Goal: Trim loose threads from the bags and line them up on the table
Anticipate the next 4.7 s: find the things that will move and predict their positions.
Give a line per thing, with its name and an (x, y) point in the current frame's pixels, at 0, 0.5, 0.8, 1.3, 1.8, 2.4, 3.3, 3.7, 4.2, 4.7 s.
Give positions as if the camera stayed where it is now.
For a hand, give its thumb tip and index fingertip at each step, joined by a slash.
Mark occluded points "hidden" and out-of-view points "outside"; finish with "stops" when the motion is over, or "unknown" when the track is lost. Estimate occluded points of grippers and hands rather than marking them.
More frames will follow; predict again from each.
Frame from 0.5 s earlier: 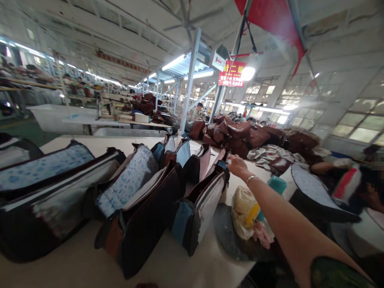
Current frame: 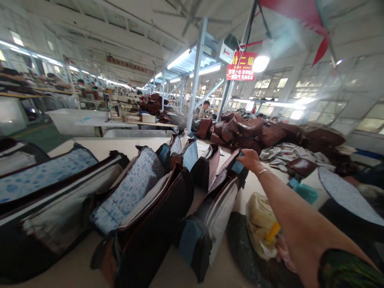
dark bag with blue and brown end stripes: (231, 170) (309, 173) hidden hidden hidden hidden hidden hidden hidden hidden

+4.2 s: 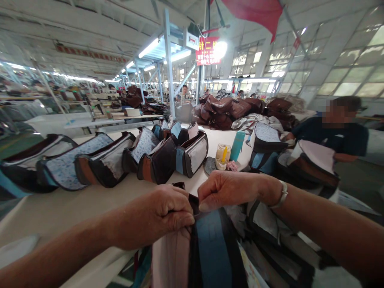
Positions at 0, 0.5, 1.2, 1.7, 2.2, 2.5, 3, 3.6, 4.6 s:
dark bag with blue and brown end stripes: (199, 246) (190, 244) (134, 287) (139, 281) (138, 280) (141, 280) (143, 279) (141, 286) (162, 273)
left hand: (198, 219)/(185, 235) (176, 202)/(163, 213) (151, 242)/(139, 244) (153, 236)/(142, 245) (152, 239)/(143, 246) (150, 238)/(146, 244) (144, 237)/(141, 250) (155, 239)/(125, 256) (145, 228)/(145, 239)
right hand: (201, 213)/(212, 216) (187, 202)/(196, 203) (153, 237)/(157, 224) (154, 240)/(157, 226) (152, 238)/(158, 228) (154, 237)/(159, 228) (154, 237)/(159, 226) (167, 245)/(161, 252) (170, 224)/(190, 228)

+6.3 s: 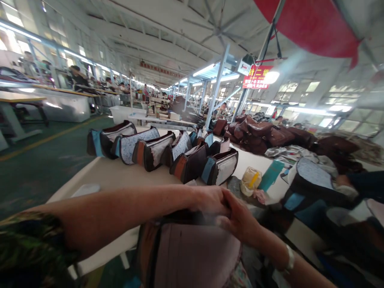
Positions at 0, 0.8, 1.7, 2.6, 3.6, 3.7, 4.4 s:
dark bag with blue and brown end stripes: (191, 252) (207, 244) (226, 218) (224, 220) (229, 229) (229, 230) (256, 231)
right hand: (215, 219)/(215, 189) (235, 195)/(223, 199) (236, 202)/(233, 198) (235, 204)/(235, 202) (243, 211)/(247, 220) (244, 213)/(249, 221) (254, 208)/(257, 206)

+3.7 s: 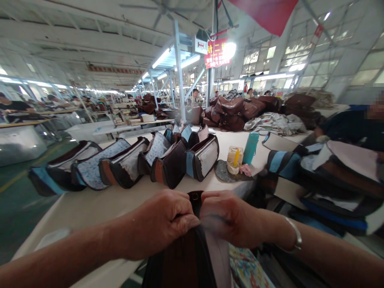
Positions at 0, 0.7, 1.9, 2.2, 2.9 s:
dark bag with blue and brown end stripes: (188, 253) (218, 242) (219, 263) (219, 263) (219, 266)
left hand: (199, 219)/(181, 231) (193, 216)/(193, 212) (219, 253)/(214, 246) (223, 256)/(216, 250) (212, 238)/(220, 254)
right hand: (204, 223)/(212, 230) (213, 213)/(221, 205) (225, 249)/(231, 245) (224, 244)/(233, 244) (234, 241)/(232, 247)

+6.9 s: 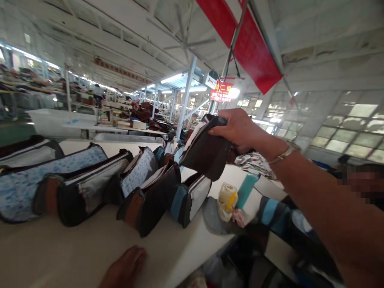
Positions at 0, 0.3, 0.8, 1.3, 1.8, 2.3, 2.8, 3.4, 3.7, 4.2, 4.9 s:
dark bag with plain black end: (207, 149) outside hidden hidden hidden hidden hidden hidden hidden hidden hidden
right hand: (212, 134)/(219, 132) outside unknown

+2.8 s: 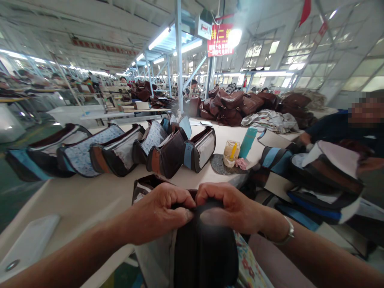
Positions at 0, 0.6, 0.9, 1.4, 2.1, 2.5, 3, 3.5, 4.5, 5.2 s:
dark bag with plain black end: (186, 244) (182, 253) (187, 263) (210, 274) outside outside (137, 282) (139, 280) (152, 275) (158, 274)
left hand: (190, 216)/(190, 224) (194, 207)/(187, 226) (200, 230)/(181, 243) (194, 226)/(185, 243) (135, 225)/(146, 231) (149, 250)/(146, 251) (151, 245)/(147, 245) (159, 239)/(149, 242) (166, 230)/(162, 236) (162, 220)/(164, 225)
right hand: (200, 222)/(202, 214) (207, 225)/(204, 234) (215, 212)/(205, 218) (210, 233)/(221, 234) (157, 242)/(169, 235) (159, 256)/(172, 245) (166, 245)/(170, 238) (165, 238)/(171, 238) (173, 229)/(178, 223) (180, 220)/(178, 221)

